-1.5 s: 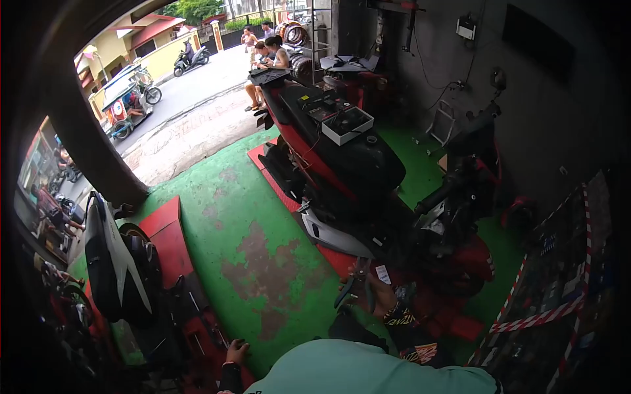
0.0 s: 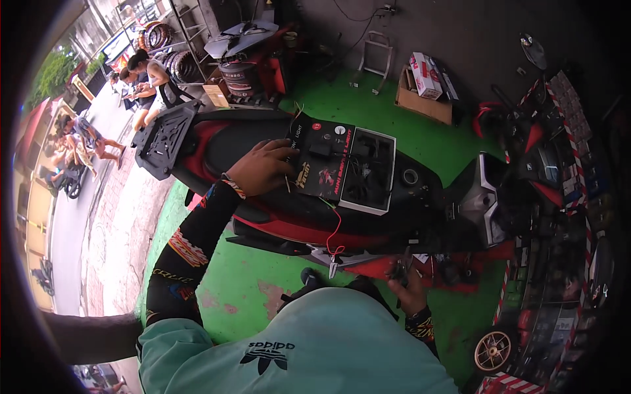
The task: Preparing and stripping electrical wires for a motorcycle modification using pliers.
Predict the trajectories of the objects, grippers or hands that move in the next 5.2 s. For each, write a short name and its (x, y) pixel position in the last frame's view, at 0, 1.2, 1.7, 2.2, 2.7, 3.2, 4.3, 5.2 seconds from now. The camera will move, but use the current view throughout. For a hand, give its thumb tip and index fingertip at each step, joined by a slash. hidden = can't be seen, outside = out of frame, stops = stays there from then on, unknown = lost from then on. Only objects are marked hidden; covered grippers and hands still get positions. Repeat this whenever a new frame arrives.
green-handled pliers: (400, 269) (363, 186) (344, 206) (320, 226) (369, 201) (374, 191) (376, 195) (363, 198)
wiring harness with small black module: (320, 151) (335, 184) (328, 191) (336, 187) stops
left hand: (284, 177)/(294, 171) (320, 179)/(324, 186) (314, 173)/(319, 178) (323, 178)/(326, 182) (324, 175)/(328, 179) (329, 181)/(333, 186) (335, 192)/(331, 190) (325, 192)/(325, 192)
right hand: (389, 283)/(393, 262) (338, 188)/(345, 171) (326, 204)/(332, 190) (322, 224)/(322, 198) (349, 197)/(351, 185) (353, 190)/(355, 181) (352, 191)/(359, 180) (352, 201)/(362, 183)

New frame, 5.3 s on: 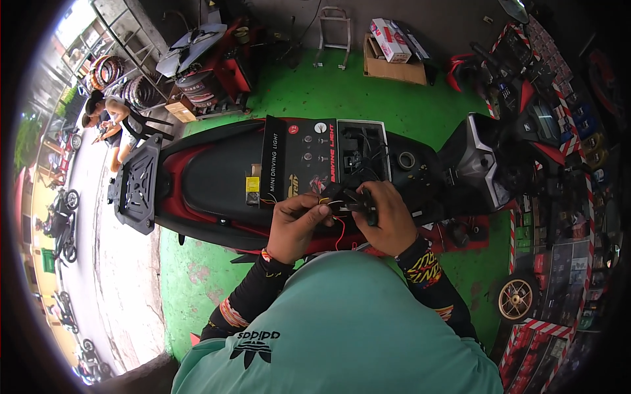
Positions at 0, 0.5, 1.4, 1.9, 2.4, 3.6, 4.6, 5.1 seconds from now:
green-handled pliers: (359, 205) (346, 210) (346, 211) (345, 212) (344, 212) (343, 219) (440, 247) (417, 230)
left hand: (323, 210)/(324, 208) (315, 213)/(315, 207) (315, 213)/(315, 207) (317, 213)/(317, 207) (317, 213)/(316, 207) (317, 212)/(314, 218) (302, 192)/(300, 190) (311, 193)/(309, 197)
right hand: (357, 211)/(363, 189) (351, 219)/(356, 195) (349, 218)/(354, 196) (347, 218)/(354, 199) (348, 218)/(353, 196) (339, 229)/(341, 210) (438, 250)/(449, 223) (410, 241)/(415, 208)

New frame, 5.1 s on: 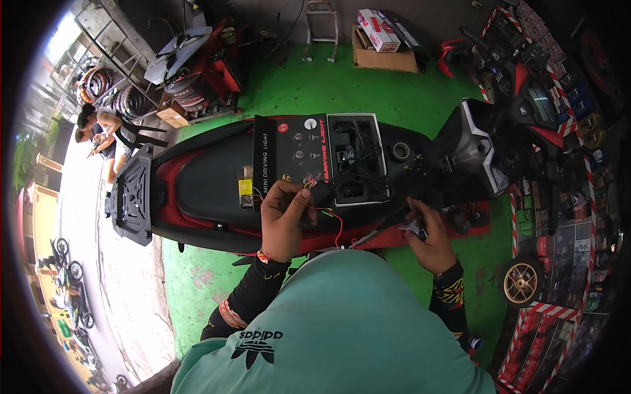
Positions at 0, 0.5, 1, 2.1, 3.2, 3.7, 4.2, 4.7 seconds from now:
green-handled pliers: (417, 223) (331, 203) (326, 206) (325, 213) (326, 211) (328, 209) (336, 209) (398, 167)
wiring harness with small black module: (320, 194) (314, 198) (309, 201) (310, 210) (311, 209) (312, 208) (315, 201) (310, 209)
left hand: (305, 192)/(303, 196) (292, 197)/(292, 194) (289, 193)/(289, 193) (297, 205)/(298, 201) (298, 204)/(299, 198) (301, 200)/(302, 201) (323, 200)/(312, 202) (298, 202)/(287, 202)
right hand: (410, 234)/(414, 200) (344, 220)/(330, 183) (340, 219)/(325, 187) (335, 229)/(322, 198) (335, 226)/(321, 194) (336, 223)/(321, 191) (330, 227)/(317, 201) (391, 187)/(386, 150)

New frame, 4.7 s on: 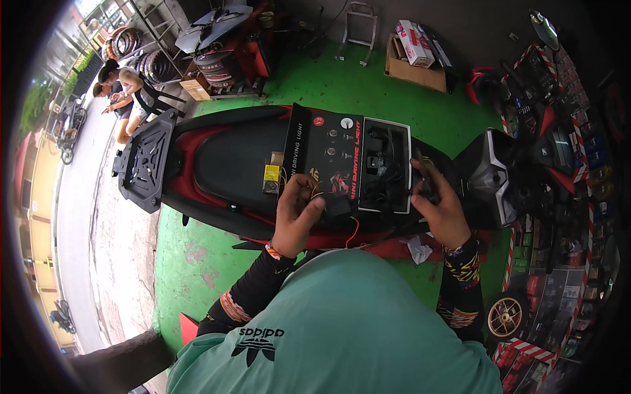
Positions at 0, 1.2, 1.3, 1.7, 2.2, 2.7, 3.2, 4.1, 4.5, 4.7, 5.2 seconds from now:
green-handled pliers: (426, 182) (356, 213) (346, 215) (347, 211) (347, 212) (348, 212) (349, 212) (355, 213) (464, 167) (414, 184) (400, 189)
left hand: (326, 198)/(314, 195) (322, 195)/(318, 195) (321, 195)/(319, 192) (323, 196)/(321, 191) (327, 202)/(323, 197) (325, 201)/(321, 195) (326, 203)/(323, 197) (331, 201)/(329, 204) (314, 203)/(315, 205) (320, 200)/(320, 197) (317, 207)/(317, 190)
right hand: (417, 200)/(418, 163) (358, 229)/(354, 194) (353, 232)/(347, 200) (351, 230)/(349, 197) (352, 230)/(349, 194) (357, 229)/(349, 193) (357, 229)/(350, 193) (359, 227)/(349, 192) (454, 181)/(457, 149) (406, 202)/(415, 164) (391, 208)/(403, 164)

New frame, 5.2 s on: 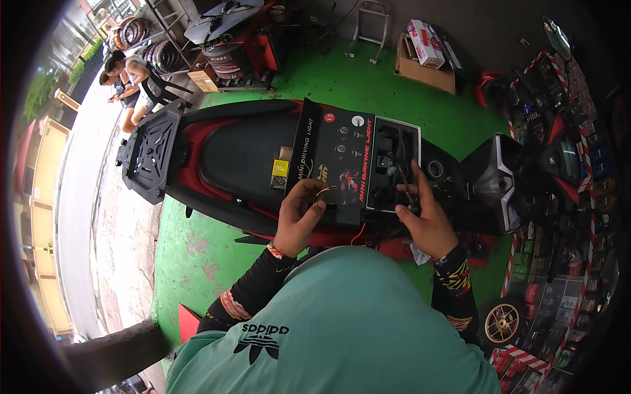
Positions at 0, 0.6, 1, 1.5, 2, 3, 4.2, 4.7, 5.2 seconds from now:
green-handled pliers: (408, 191) (342, 183) (326, 172) (365, 161) (369, 195) (354, 205) (355, 208) (434, 171) (404, 186)
wiring harness with small black module: (346, 214) (331, 215) (317, 201) (334, 194) (345, 210) (339, 216) stops
left hand: (324, 206)/(325, 188) (328, 237)/(317, 207) (324, 246)/(317, 210) (338, 195)/(334, 184) (331, 187)/(334, 183) (326, 194)/(329, 192) (329, 198)/(332, 196) (321, 194)/(324, 199) (326, 190)/(321, 185)
right hand: (399, 209)/(412, 165) (333, 198)/(336, 169) (317, 185)/(317, 164) (340, 181)/(344, 162) (363, 204)/(370, 181) (362, 219)/(356, 184) (361, 222)/(354, 190) (408, 190)/(406, 170) (395, 203)/(407, 170)

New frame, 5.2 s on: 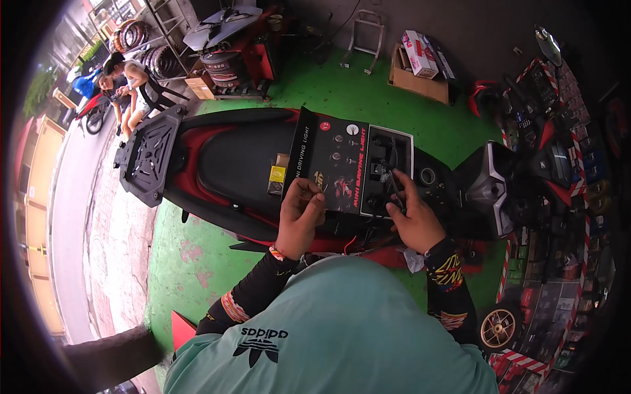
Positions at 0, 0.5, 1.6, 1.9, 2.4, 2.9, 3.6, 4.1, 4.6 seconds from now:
green-handled pliers: (397, 192) (364, 212) (349, 212) (349, 211) (348, 212) (353, 212) (401, 193) (350, 212) (348, 213)
left hand: (322, 196)/(317, 191) (322, 193)/(325, 197) (323, 199)/(330, 202) (324, 198)/(330, 202) (322, 198)/(331, 203) (322, 197)/(325, 203) (315, 190)/(315, 191) (326, 197)/(323, 197) (326, 202)/(328, 199)
right hand: (389, 209)/(400, 177) (359, 226)/(362, 193) (351, 226)/(350, 194) (353, 226)/(350, 194) (354, 227)/(349, 191) (354, 223)/(345, 197) (391, 206)/(401, 175) (352, 229)/(352, 196) (355, 228)/(346, 190)

